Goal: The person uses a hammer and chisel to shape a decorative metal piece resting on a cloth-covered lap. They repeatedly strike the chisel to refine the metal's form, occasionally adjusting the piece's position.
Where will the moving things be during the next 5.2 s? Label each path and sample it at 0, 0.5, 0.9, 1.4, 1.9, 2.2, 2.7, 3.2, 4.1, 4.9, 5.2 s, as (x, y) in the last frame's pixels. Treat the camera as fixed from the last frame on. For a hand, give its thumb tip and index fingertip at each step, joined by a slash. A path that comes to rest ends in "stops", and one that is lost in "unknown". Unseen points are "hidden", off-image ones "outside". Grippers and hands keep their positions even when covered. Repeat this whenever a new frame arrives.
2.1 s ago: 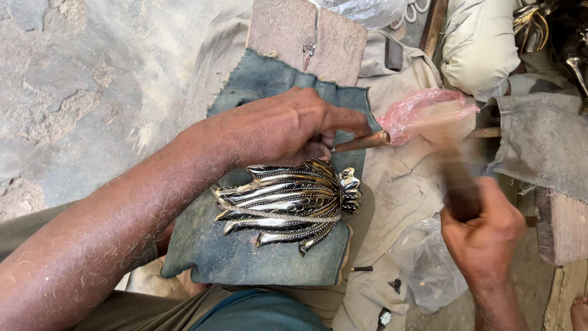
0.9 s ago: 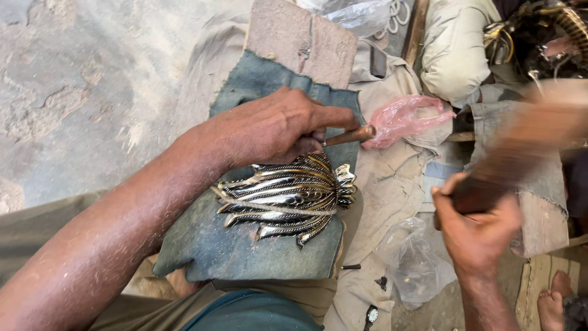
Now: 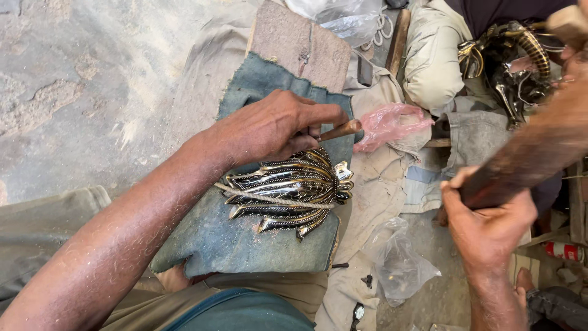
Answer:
flat wooden mallet: (524, 161) (460, 145) (475, 140) (533, 168) (358, 217) (311, 304) (307, 307) stops
small wooden-handled chisel: (338, 131) (330, 131) (326, 127) (323, 123) (220, 75) (173, 135) (197, 184) (204, 217) (200, 215) (259, 280) (234, 199)
thin holding rope: (276, 200) (276, 200) (276, 200) (276, 200) (276, 200) (276, 200) (271, 198) (292, 227) (293, 233) (239, 247) (290, 272)
left hand: (315, 147)/(333, 123) (312, 147)/(335, 121) (309, 142)/(335, 118) (308, 140)/(330, 113) (243, 103)/(231, 74) (199, 163)/(184, 139) (198, 181)/(194, 180) (201, 214)/(198, 207) (199, 223)/(205, 216) (236, 280)/(254, 253) (245, 216)/(233, 193)
right hand: (453, 182)/(471, 173) (446, 176)/(465, 165) (443, 181)/(459, 160) (451, 168)/(473, 163) (343, 245)/(349, 232) (300, 289)/(310, 258) (334, 182)/(342, 171) (332, 191)/(328, 186) (331, 199)/(328, 194) (306, 248)/(305, 246) (317, 232)/(329, 216)

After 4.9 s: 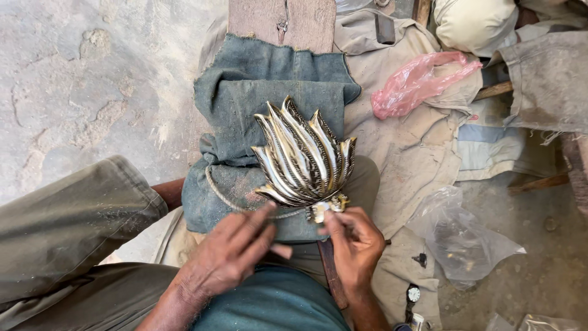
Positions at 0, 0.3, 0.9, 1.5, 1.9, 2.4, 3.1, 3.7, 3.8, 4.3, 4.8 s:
small wooden-handled chisel: (277, 248) (239, 168) (235, 140) (242, 231) (267, 250) (254, 189) (205, 190) (177, 172) (169, 114) (224, 19) (256, 140)
leaf-shaped brass ornament: (303, 161) (296, 164) (295, 157) (288, 166) (286, 161) (283, 167) (271, 167) (279, 157) (279, 157) (279, 157) (286, 147)
thin holding rope: (237, 208) (263, 220) (263, 220) (259, 226) (287, 229) (295, 198) (279, 194) (289, 178) stops
blue denim cloth: (253, 138) (253, 138) (253, 138) (253, 138) (253, 138) (253, 138) (253, 138) (253, 138) (253, 138) (283, 101) (285, 113)
left hand: (257, 249)/(270, 222) (248, 182)/(240, 164) (253, 158)/(225, 164) (231, 243)/(239, 225) (270, 250)/(262, 239) (253, 193)/(255, 178) (213, 191)/(208, 172) (193, 168)/(180, 146) (193, 118)/(183, 106) (243, 24)/(228, 28) (260, 196)/(267, 132)
right hand: (328, 219)/(327, 217) (337, 201)/(350, 183) (315, 221)/(303, 211) (314, 217)/(343, 183) (310, 212)/(339, 180) (334, 178)/(350, 143) (326, 178)/(328, 171) (343, 170)/(349, 151) (334, 171)/(346, 145) (343, 121)/(362, 99) (339, 151)/(336, 156)

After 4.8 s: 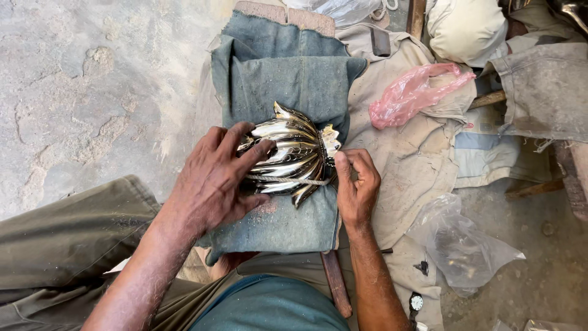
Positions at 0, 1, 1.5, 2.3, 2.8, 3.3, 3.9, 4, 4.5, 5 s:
flat wooden mallet: (335, 282) (335, 282) (335, 282) (335, 282) (385, 224) (454, 173) (411, 145) (426, 136) (439, 131) (431, 140)
small wooden-handled chisel: (257, 150) (272, 180) (294, 202) (233, 160) (321, 157) (332, 163) (329, 160) (326, 158) stops
leaf-shaped brass ornament: (287, 154) (291, 169) (282, 156) stops
thin holding rope: (289, 180) (289, 180) (323, 198) (290, 160) (241, 159) stops
left hand: (264, 203)/(267, 142) (272, 188)/(279, 174) (291, 210)/(287, 201) (229, 176)/(244, 157) (317, 186)/(310, 169) (324, 182)/(334, 156) (320, 182)/(329, 148) (317, 182)/(325, 146) stops
right hand: (340, 155)/(337, 160) (347, 208)/(351, 196) (335, 200)/(338, 193) (331, 231)/(330, 204) (370, 252)/(381, 214) (387, 219)/(412, 188) (420, 182)/(423, 160) (411, 179)/(421, 165) (408, 181)/(416, 165) (404, 187)/(412, 170)

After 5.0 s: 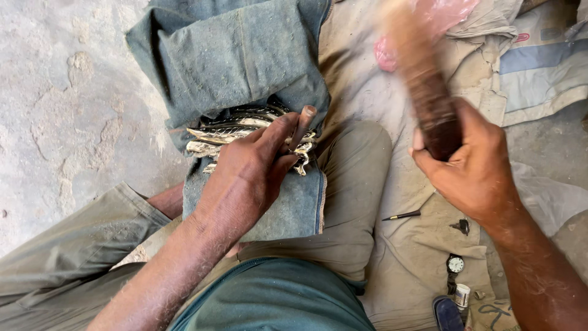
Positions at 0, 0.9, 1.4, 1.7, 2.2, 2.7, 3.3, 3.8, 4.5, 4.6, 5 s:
flat wooden mallet: (423, 83) (387, 121) (401, 90) (383, 119) (419, 95) (372, 135) (414, 124) (400, 139) (442, 114) (393, 144) (382, 150)
small wooden-handled chisel: (300, 129) (303, 132) (299, 136) (299, 139) (298, 145) (292, 146) (295, 153) (289, 156) (286, 161) stops
left hand: (296, 160)/(299, 114) (293, 164)/(300, 121) (288, 168)/(296, 129) (288, 167)/(297, 126) (285, 174)/(298, 127) (282, 174)/(290, 137) (279, 178)/(294, 141) (276, 179)/(288, 142) (272, 182)/(287, 147) (272, 181)/(287, 149) (267, 182)/(284, 148)
right hand: (418, 142)/(428, 119) (424, 157)/(420, 132) (408, 148)/(415, 126) (424, 152)/(423, 134) (412, 154)/(419, 124) (421, 165)/(415, 137) (431, 176)/(441, 153) (431, 181)/(436, 147) (422, 174)/(433, 148) (433, 174)/(430, 144) (438, 175)/(430, 150)

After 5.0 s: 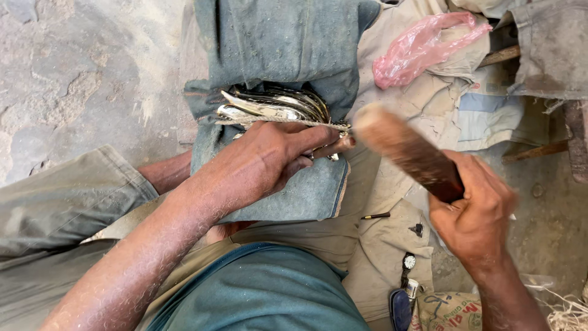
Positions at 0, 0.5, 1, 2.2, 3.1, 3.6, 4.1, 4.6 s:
flat wooden mallet: (409, 152) (483, 131) (407, 157) (402, 162) (446, 144) (439, 149) (421, 146) (401, 149)
small wooden-handled chisel: (332, 147) (326, 149) (323, 147) (318, 153) (321, 148) (320, 150) (314, 149) (308, 153)
left hand: (306, 165)/(334, 135) (302, 167)/(323, 139) (303, 166)/(323, 136) (297, 169)/(325, 136) (295, 170)/(323, 134) (295, 168)/(321, 135) (287, 169)/(314, 133) (286, 168)/(317, 135)
right hand: (437, 179)/(440, 157) (427, 181)/(444, 157) (437, 186)/(433, 161) (431, 185)/(430, 164) (418, 182)/(429, 166) (427, 183)/(433, 170) (422, 181)/(432, 162) (423, 187)/(424, 171)

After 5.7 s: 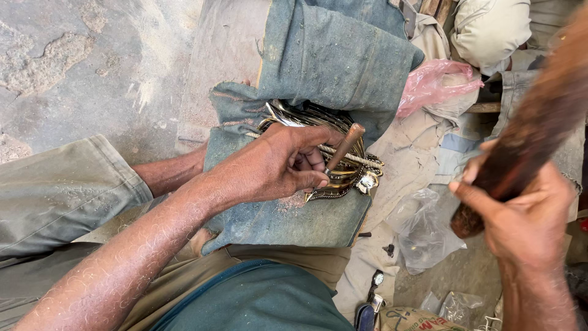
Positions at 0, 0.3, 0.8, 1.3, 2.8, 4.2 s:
flat wooden mallet: (528, 133) (535, 120) (446, 154) (427, 180) hidden (323, 249)
small wooden-handled chisel: (342, 151) (339, 148) (347, 159) (353, 172) (313, 189) (352, 147)
left hand: (324, 184)/(346, 139) (323, 183)/(342, 143) (322, 183)/(353, 146) (323, 187)/(353, 163) (332, 211)/(317, 183) (346, 177)/(348, 154)
right hand: (455, 186)/(479, 155) (467, 180)/(485, 153) (450, 203)/(460, 179) (443, 213)/(451, 195) (326, 255)/(330, 244) (312, 249)/(339, 223)

